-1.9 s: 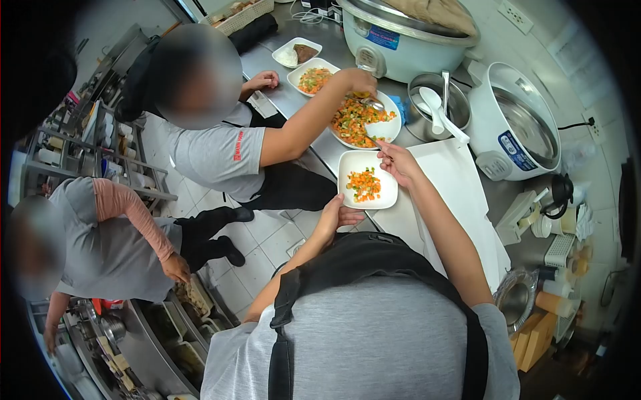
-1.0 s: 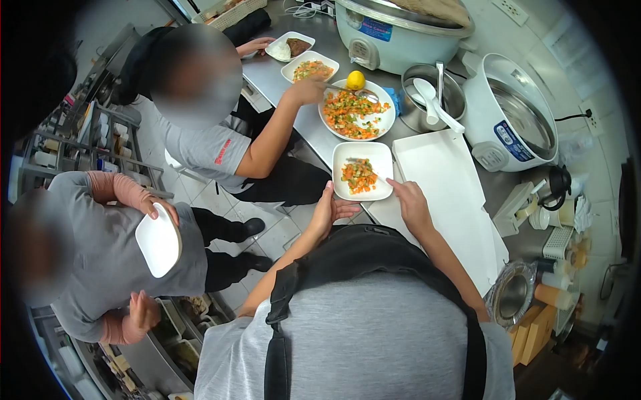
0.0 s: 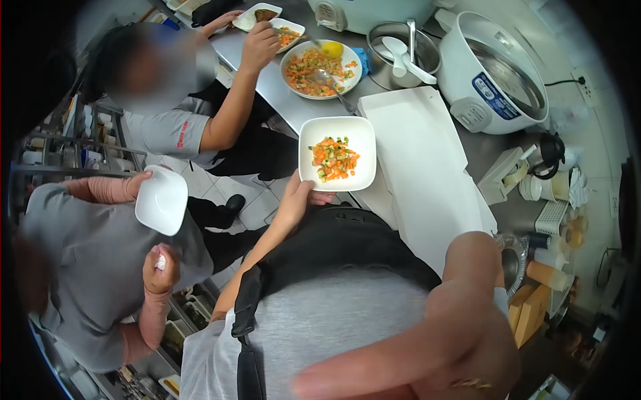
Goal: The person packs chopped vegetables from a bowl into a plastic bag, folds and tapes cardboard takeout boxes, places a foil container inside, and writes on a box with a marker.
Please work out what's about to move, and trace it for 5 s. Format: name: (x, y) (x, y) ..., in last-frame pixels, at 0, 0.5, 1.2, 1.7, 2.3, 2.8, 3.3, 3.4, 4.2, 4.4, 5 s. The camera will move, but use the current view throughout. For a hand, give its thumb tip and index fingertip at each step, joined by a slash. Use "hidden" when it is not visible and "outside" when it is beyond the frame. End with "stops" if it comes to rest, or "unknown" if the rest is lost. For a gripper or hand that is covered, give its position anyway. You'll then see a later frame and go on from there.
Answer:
white square bowl of chopped vegetables: (338, 154) (354, 157) (346, 172) (327, 256) (319, 274) (317, 276) (313, 277) (312, 276) stops
left hand: (310, 183)/(316, 167) (321, 182)/(329, 164) (322, 200)/(327, 182) (307, 283)/(311, 264) (302, 300)/(305, 280) (300, 298)/(295, 276) (295, 299)/(293, 278) (294, 300)/(291, 277) stops
right hand: (317, 361)/(263, 359) (457, 189)/(461, 166) (463, 207)/(465, 198) (460, 206)/(458, 197) stops

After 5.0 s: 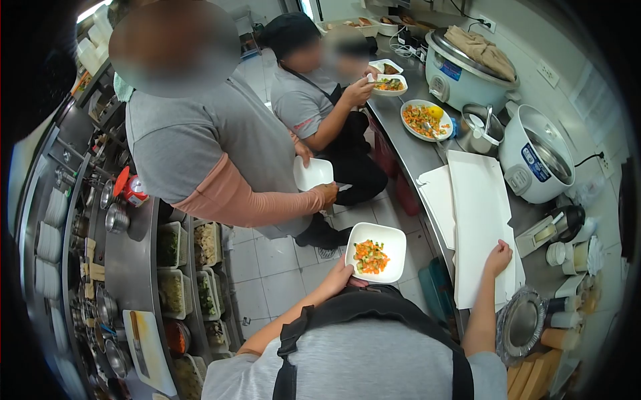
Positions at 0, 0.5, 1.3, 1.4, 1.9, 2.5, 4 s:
white square bowl of chopped vegetables: (376, 253) (373, 249) (397, 164) (398, 163) (413, 150) (415, 150) (419, 150)
metal serving spoon: (435, 136) (435, 136) (431, 133) (430, 130) (436, 119) (434, 132) (439, 142)
left hand: (351, 269)/(355, 251) (350, 265)/(357, 252) (380, 178)/(383, 172) (382, 177)/(385, 172) (396, 157)/(397, 155) (399, 156)/(401, 153) (404, 157)/(407, 157)
right hand: (502, 245)/(500, 242) (503, 245)/(503, 240) (433, 142)/(435, 137) (437, 141)/(435, 133) (455, 133)/(445, 123) (442, 138)/(435, 133) (460, 160)/(451, 148)

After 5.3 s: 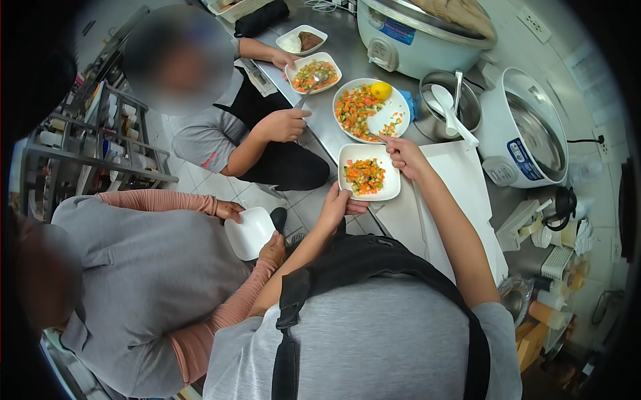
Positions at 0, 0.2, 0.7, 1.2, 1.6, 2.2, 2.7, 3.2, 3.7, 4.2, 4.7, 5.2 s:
white square bowl of chopped vegetables: (369, 172) (368, 171) (370, 174) (369, 174) (370, 175) (368, 174) (365, 174) (351, 201) (399, 248) (515, 286) (513, 305) (500, 302)
metal serving spoon: (377, 136) (383, 130) (391, 159) (393, 167) (373, 135) (387, 127) (387, 177) (394, 135) hidden hidden hidden hidden
left hand: (348, 191)/(352, 181) (347, 190)/(352, 181) (349, 193)/(353, 184) (350, 195)/(353, 185) (350, 197)/(352, 185) (346, 193)/(350, 182) (343, 195)/(350, 185) (329, 233)/(333, 214) (371, 274)/(377, 252) (430, 309)/(422, 312) (568, 236)/(567, 230) (585, 178)/(597, 180)
right hand: (390, 144)/(381, 136) (395, 140)/(388, 131) (412, 173)/(402, 161) (417, 196)/(408, 181) (396, 147)/(385, 137) (400, 137)/(392, 129) (417, 197)/(405, 181) (403, 154)/(409, 137) (417, 275)/(414, 260) (507, 309)/(507, 302) (508, 326)/(508, 319) (502, 322)/(503, 313)

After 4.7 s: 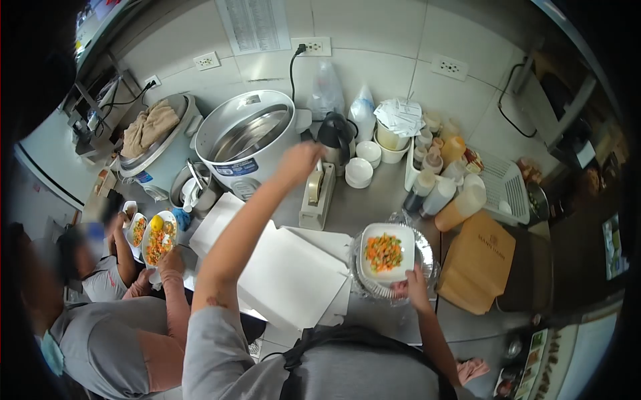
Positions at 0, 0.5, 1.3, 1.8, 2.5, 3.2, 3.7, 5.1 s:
white square bowl of chopped vegetables: (387, 252) (378, 257) (377, 256) (371, 259) (295, 261) (297, 245) (315, 296) (384, 201)
clear plastic bag: (327, 90) (327, 90) (324, 73) (263, 142) (277, 223) (304, 263) (321, 288) (382, 197)
left hand: (320, 153)/(322, 149) (318, 92)/(328, 74) (322, 32)/(317, 29) (214, 97)/(217, 95) (270, 246)/(266, 240) (336, 323)/(344, 322) (296, 257)/(312, 264) (368, 228)/(385, 220)
right hand: (407, 271)/(401, 266) (400, 274)/(398, 265) (400, 272)/(399, 261) (399, 273)/(392, 265) (325, 264)/(318, 265) (323, 257)/(320, 256) (352, 283)/(347, 284) (388, 210)/(383, 208)

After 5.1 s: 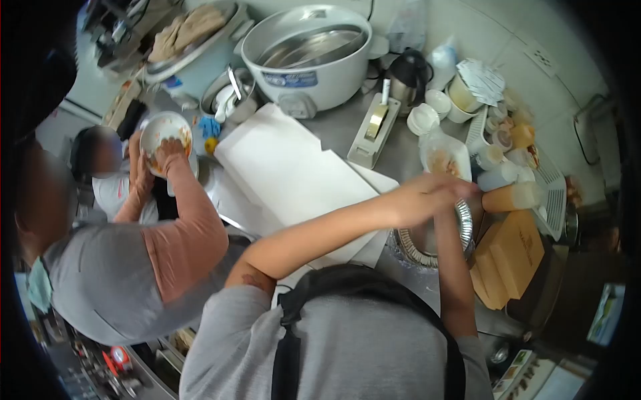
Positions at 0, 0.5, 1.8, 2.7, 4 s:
white square bowl of chopped vegetables: (446, 160) (446, 161) (451, 159) (445, 148) (414, 182)
clear plastic bag: (444, 155) (441, 157) (446, 157) (440, 148) (413, 180)
left hand: (460, 195)/(472, 189) outside (290, 311)/(294, 309) (399, 195)/(408, 185) (396, 176)/(391, 160)
right hand: (446, 171)/(439, 166) (438, 172)/(442, 167) (512, 198)/(533, 190) (453, 173)/(451, 160) (421, 140)/(422, 115)

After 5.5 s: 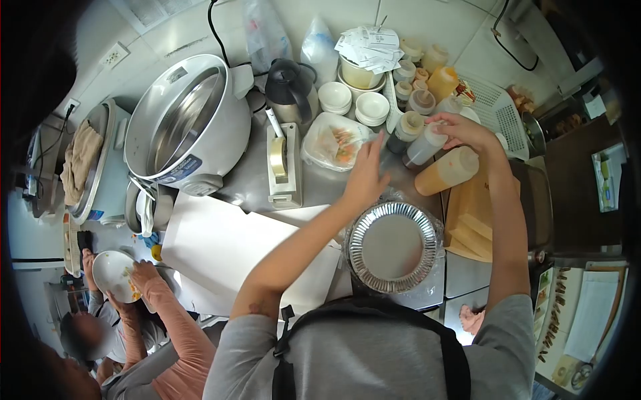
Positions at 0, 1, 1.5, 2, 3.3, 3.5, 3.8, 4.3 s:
flat white cardboard takeout box: (245, 252) (245, 252) (245, 252) (240, 252) (248, 265) (246, 265) (248, 266) (255, 261)
squeeze bottle of white sauce: (426, 144) (406, 144) stops
left hand: (390, 174)/(380, 135) (333, 286)/(329, 266) (318, 296)/(309, 286) (318, 307)/(309, 297) (307, 298)/(310, 299) (307, 301)/(310, 298) (319, 301)/(321, 300) (319, 305)/(318, 302)
right hand: (434, 128)/(427, 124) (447, 166)/(459, 137) (402, 215)/(405, 215) (328, 276)/(320, 266) (333, 286)/(310, 285) (332, 299)/(312, 296) (326, 305)/(322, 300) (326, 295)/(328, 292)

